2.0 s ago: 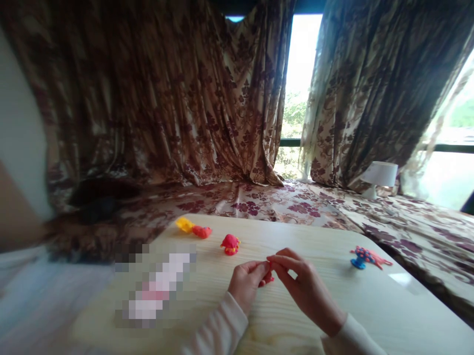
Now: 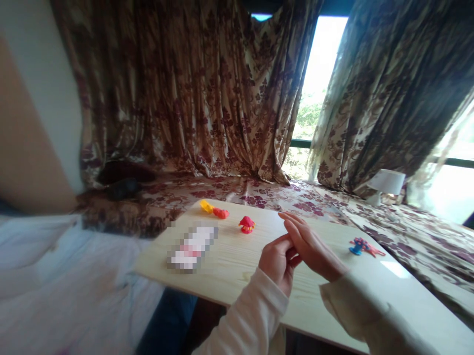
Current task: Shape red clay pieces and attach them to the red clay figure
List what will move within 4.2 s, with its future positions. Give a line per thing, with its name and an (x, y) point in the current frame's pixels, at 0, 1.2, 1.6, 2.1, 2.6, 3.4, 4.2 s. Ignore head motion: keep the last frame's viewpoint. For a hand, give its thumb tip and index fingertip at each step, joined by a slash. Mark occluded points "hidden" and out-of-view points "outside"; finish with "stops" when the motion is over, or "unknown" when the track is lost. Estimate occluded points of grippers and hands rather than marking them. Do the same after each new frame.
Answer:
left hand: (298, 234)/(297, 238) (265, 222)/(295, 221) (262, 221)/(290, 219) (255, 223)/(278, 224) unknown
right hand: (287, 224)/(279, 216) (275, 238)/(272, 220) (271, 236)/(268, 219) (261, 241)/(257, 223) (271, 237)/(265, 235) (261, 241)/(255, 232) (289, 229)/(280, 224)

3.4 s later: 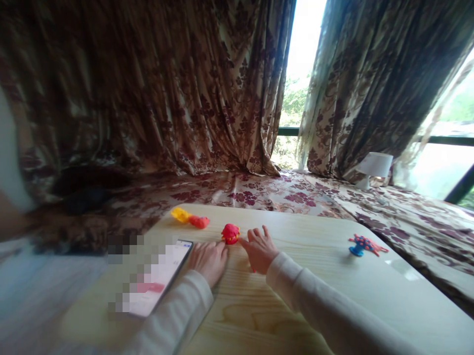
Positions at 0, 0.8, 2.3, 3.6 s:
left hand: (227, 248)/(226, 251) (258, 241)/(276, 245) (240, 225)/(264, 219) (236, 237)/(259, 234)
right hand: (247, 255)/(240, 243) (278, 245)/(267, 238) (263, 276)/(249, 246) (249, 286)/(241, 255)

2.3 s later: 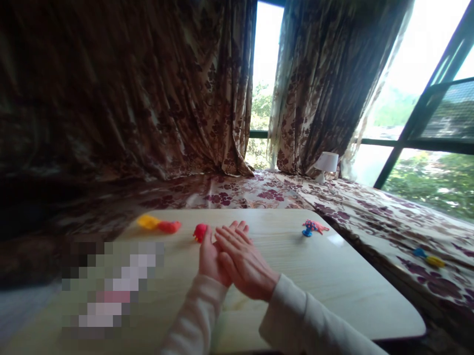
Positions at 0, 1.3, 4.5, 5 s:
left hand: (207, 225)/(230, 218) (205, 237)/(227, 232) (204, 229)/(199, 229) (203, 229)/(200, 227)
right hand: (224, 265)/(213, 243) (214, 278)/(208, 252) (202, 233)/(201, 235) (200, 235)/(199, 238)

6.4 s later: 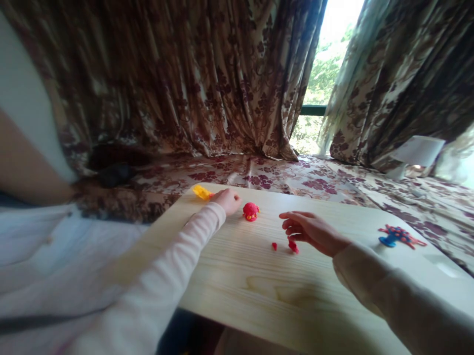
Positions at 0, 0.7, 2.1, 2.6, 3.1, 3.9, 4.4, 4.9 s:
small red clay piece: hidden hidden hidden hidden (286, 201) (295, 212) (298, 220) (297, 217)
left hand: (242, 203)/(239, 198) (228, 214)/(225, 210) (245, 227)/(247, 219) (246, 229)/(248, 221) (252, 218)/(259, 217) (293, 206)/(291, 208) (300, 218)/(300, 221) (302, 218)/(297, 224)
right hand: (285, 216)/(279, 219) (245, 202)/(246, 197) unknown

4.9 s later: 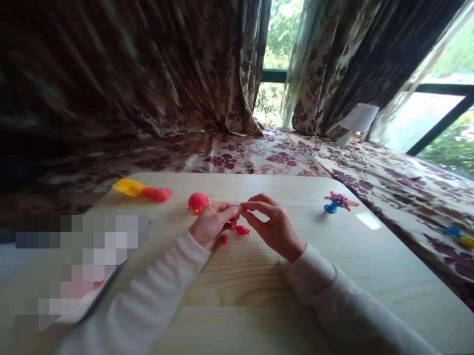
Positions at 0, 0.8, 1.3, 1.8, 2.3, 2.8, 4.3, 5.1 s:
small red clay piece: (241, 207) (243, 213) (244, 214) (242, 209) (253, 220) (258, 235) stops
left hand: (245, 208)/(242, 215) (246, 209)/(243, 219) (248, 209)/(246, 221) (242, 206)/(241, 216) (219, 201)/(221, 204) (201, 198)/(198, 197) (195, 197)/(189, 199) (197, 207)/(197, 197)
right hand: (245, 213)/(239, 210) (246, 216)/(239, 217) (247, 216)/(243, 218) (248, 211)/(243, 214) (255, 221)/(249, 224) (261, 235)/(256, 241) stops

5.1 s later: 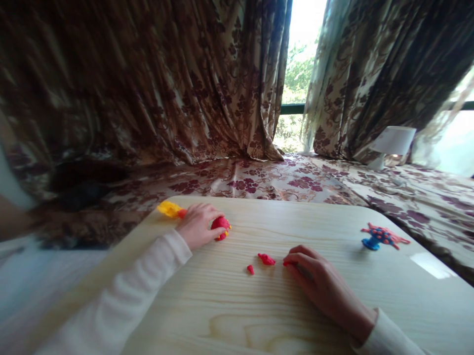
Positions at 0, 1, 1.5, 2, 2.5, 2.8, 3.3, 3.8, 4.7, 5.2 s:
small red clay piece: (286, 263) (286, 264) (285, 263) (304, 279) hidden hidden hidden hidden hidden (288, 268)
left hand: (225, 229)/(225, 219) (222, 222)/(224, 221) (218, 220)/(218, 211) (240, 324)/(245, 299) (236, 334)/(234, 302) (232, 325)/(231, 290) (224, 326)/(225, 290) (227, 322)/(228, 286) (209, 234)/(212, 223) (255, 267)/(261, 254)
right hand: (290, 265)/(284, 270) (289, 264)/(283, 269) (289, 264)/(283, 268) (317, 285)/(301, 285) (324, 309)/(294, 289) (301, 318)/(286, 283) (291, 306)/(286, 269) (289, 314)/(283, 272) (291, 322)/(280, 278) (293, 309)/(285, 269)

